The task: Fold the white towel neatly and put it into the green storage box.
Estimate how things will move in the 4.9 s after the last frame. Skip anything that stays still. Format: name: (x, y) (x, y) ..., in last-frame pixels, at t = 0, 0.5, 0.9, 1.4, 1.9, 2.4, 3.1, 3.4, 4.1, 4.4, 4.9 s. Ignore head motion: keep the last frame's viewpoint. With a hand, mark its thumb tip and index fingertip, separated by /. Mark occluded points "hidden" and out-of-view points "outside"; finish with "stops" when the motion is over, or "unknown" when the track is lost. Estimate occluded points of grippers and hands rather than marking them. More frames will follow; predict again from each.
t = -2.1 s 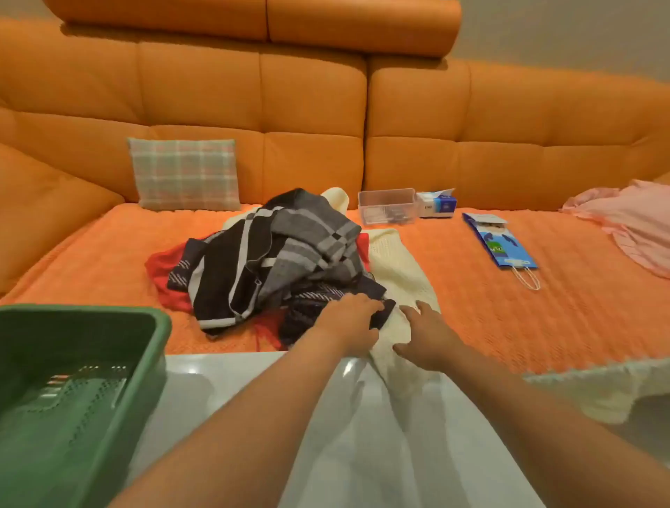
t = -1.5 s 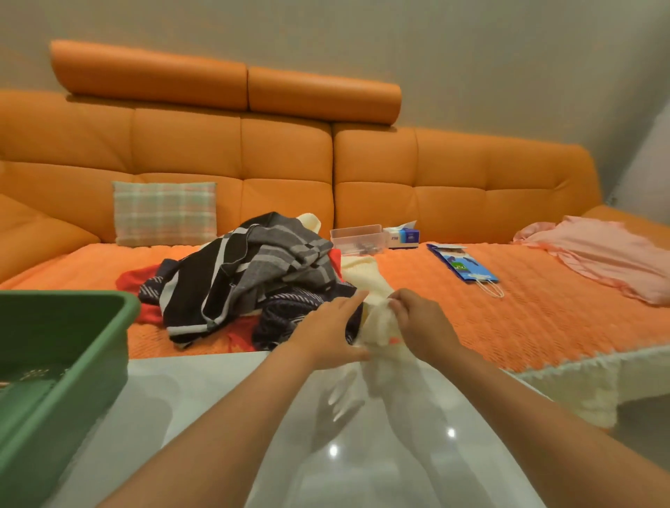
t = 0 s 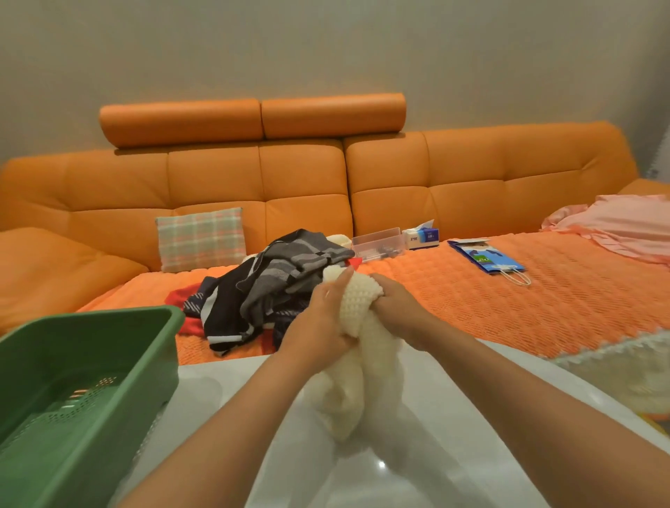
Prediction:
cream-white knitted towel: (359, 346) (273, 429) (271, 484) (336, 408) (331, 368) (331, 359) (347, 356) (382, 422) (387, 470) (393, 472) (377, 454)
black and gray plaid scarf: (272, 288) (272, 288) (272, 288) (237, 327) (255, 301) (233, 312) stops
red cloth: (184, 304) (184, 304) (184, 304) (321, 317) (318, 277) (310, 290) (323, 303) (311, 305) stops
left hand: (360, 332)/(354, 268) (224, 434)/(242, 419) (254, 368)/(277, 368) (305, 371)/(303, 294) (237, 256)/(248, 251) (290, 297)/(296, 292) (295, 297)/(305, 273) (359, 418)/(355, 365) (221, 447)/(234, 430) (239, 414)/(248, 408) (219, 399)/(229, 353)
right hand: (368, 297)/(351, 289) (314, 386)/(304, 354) (288, 438)/(294, 444) (299, 359)/(307, 280) (304, 271)/(321, 256) (311, 275)/(321, 256) (388, 269)/(387, 247) (439, 409)/(449, 397) (421, 476)/(402, 436) (358, 464)/(346, 408) (338, 390)/(327, 334)

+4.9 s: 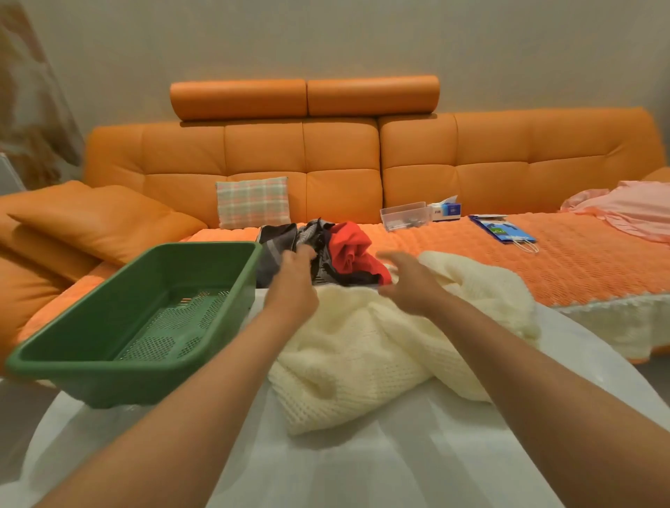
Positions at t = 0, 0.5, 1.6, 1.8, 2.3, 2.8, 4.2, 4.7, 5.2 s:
cream-white knitted towel: (403, 335) (400, 331) (404, 330) (396, 333) (394, 324) (424, 378) (436, 354) (425, 365) (429, 392)
left hand: (305, 287)/(312, 260) (309, 344)/(328, 333) (371, 270)/(371, 282) (348, 287)/(346, 264) (393, 371)/(398, 355) (420, 377)/(428, 394) (422, 271)/(428, 267) (402, 329)/(403, 320) (319, 341)/(339, 327)
right hand: (381, 289)/(374, 255) (394, 349)/(384, 350) (464, 270)/(462, 257) (445, 269)/(441, 250) (448, 336)/(438, 315) (475, 346)/(475, 346) (469, 297)/(474, 261) (433, 331)/(410, 321) (384, 364)/(371, 326)

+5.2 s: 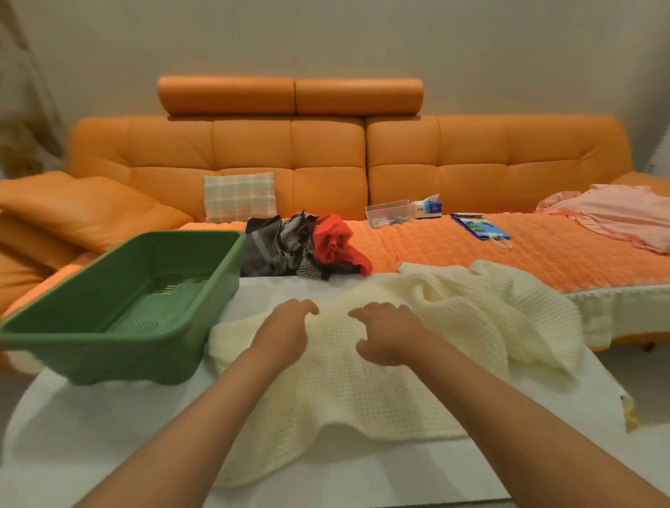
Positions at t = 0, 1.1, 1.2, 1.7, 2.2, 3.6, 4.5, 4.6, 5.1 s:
cream-white knitted towel: (398, 367) (356, 359) (364, 356) (392, 362) (403, 366) (397, 342) (409, 359) (411, 357) (414, 342)
left hand: (297, 321)/(317, 308) (272, 292)/(270, 280) (302, 293)/(290, 260) (307, 326)/(293, 307) (362, 326)/(374, 328) (311, 290)/(317, 286) (318, 337)/(305, 344) (345, 329)/(347, 342) (359, 406)/(355, 351)
right hand: (357, 341)/(347, 308) (289, 298)/(277, 301) (322, 270)/(309, 272) (329, 331)/(358, 325) (422, 301)/(413, 309) (373, 287)/(365, 285) (376, 338)/(365, 344) (400, 331)/(390, 337) (393, 389)/(385, 348)

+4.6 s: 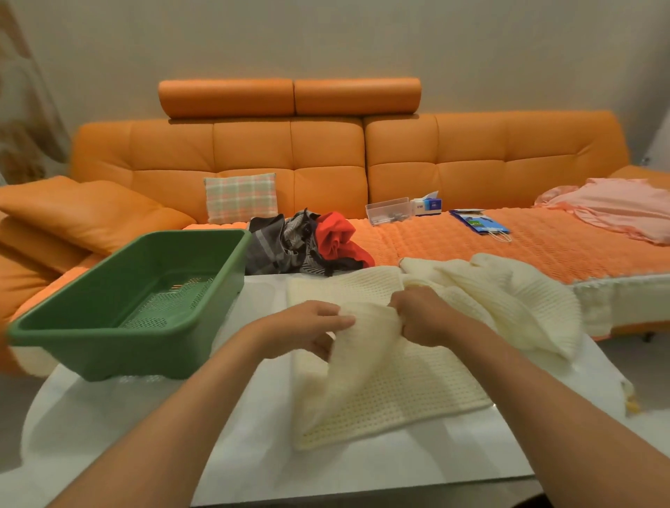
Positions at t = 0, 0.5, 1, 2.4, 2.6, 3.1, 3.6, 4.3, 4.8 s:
cream-white knitted towel: (419, 346) (421, 332) (373, 338) (382, 337) (372, 330) (365, 328) (372, 325) (373, 326) (377, 324)
left hand: (354, 319)/(355, 332) (368, 394)/(363, 342) (281, 364)/(271, 366) (314, 282)/(315, 265) (328, 301)/(333, 289) (397, 396)/(384, 386) (350, 359)/(369, 368) (404, 354)/(413, 363) (409, 287)/(408, 286)
right hand: (406, 322)/(397, 328) (401, 378)/(392, 339) (326, 377)/(312, 364) (375, 294)/(363, 269) (373, 291)/(361, 287) (413, 365)/(385, 364) (451, 323)/(436, 295) (484, 271)/(470, 253) (464, 298)/(446, 272)

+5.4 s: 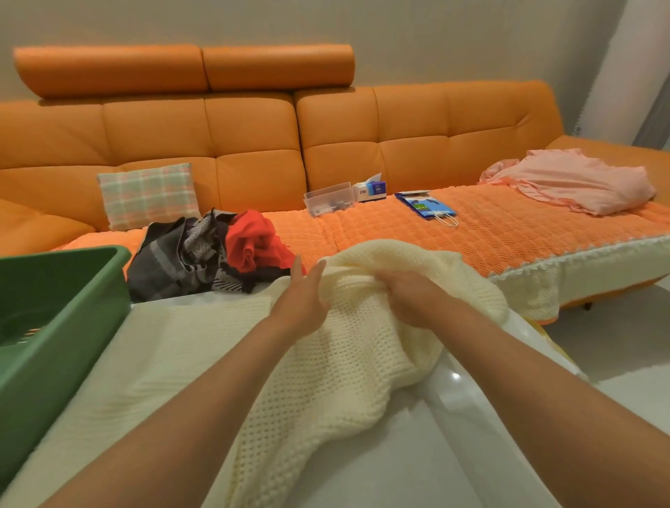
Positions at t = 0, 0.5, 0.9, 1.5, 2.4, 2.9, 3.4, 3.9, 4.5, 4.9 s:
cream-white knitted towel: (304, 356) (269, 370) (281, 386) (272, 419) (301, 371) (293, 390) (244, 440) (241, 446) (282, 410) (288, 414)
left hand: (329, 301)/(326, 262) (347, 383)/(343, 372) (364, 417)/(367, 400) outside (208, 361)/(215, 333) (171, 408)/(170, 365) outside/(92, 488) outside outside/(39, 465) (197, 388)/(205, 374)
right hand: (393, 289)/(372, 272) (390, 394)/(380, 372) (410, 331)/(444, 358) outside (246, 298)/(240, 284) (192, 356)/(206, 328) outside outside (155, 476)/(177, 404) (311, 359)/(301, 342)

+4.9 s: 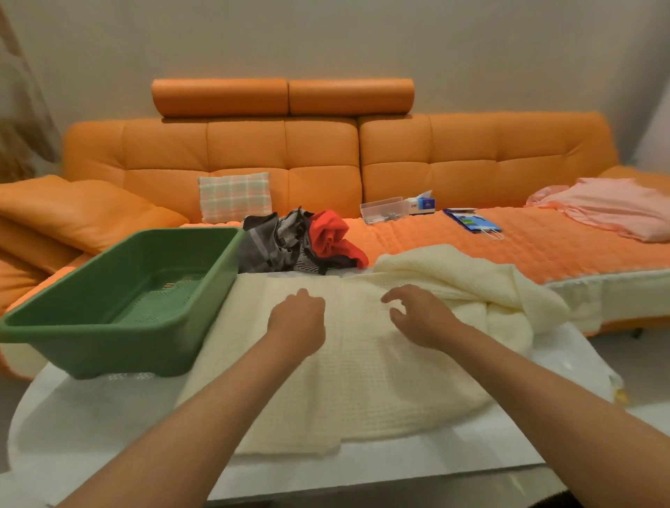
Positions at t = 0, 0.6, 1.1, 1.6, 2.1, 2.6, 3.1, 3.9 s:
cream-white knitted towel: (372, 346) (390, 324) (397, 316) (380, 311) (381, 327) (400, 335) (390, 341) (443, 327)
left hand: (313, 316)/(315, 311) (423, 265)/(421, 265) (380, 254)/(384, 244) (478, 372)/(465, 348) (475, 341)/(476, 334) (298, 343)/(313, 329) (219, 370)/(217, 370) (412, 348)/(412, 336)
right hand: (390, 310)/(381, 299) (483, 244)/(481, 240) (449, 265)/(446, 241) (498, 334)/(486, 333) (524, 345)/(523, 347) (356, 355)/(347, 335) (302, 387)/(298, 350) (448, 352)/(457, 331)

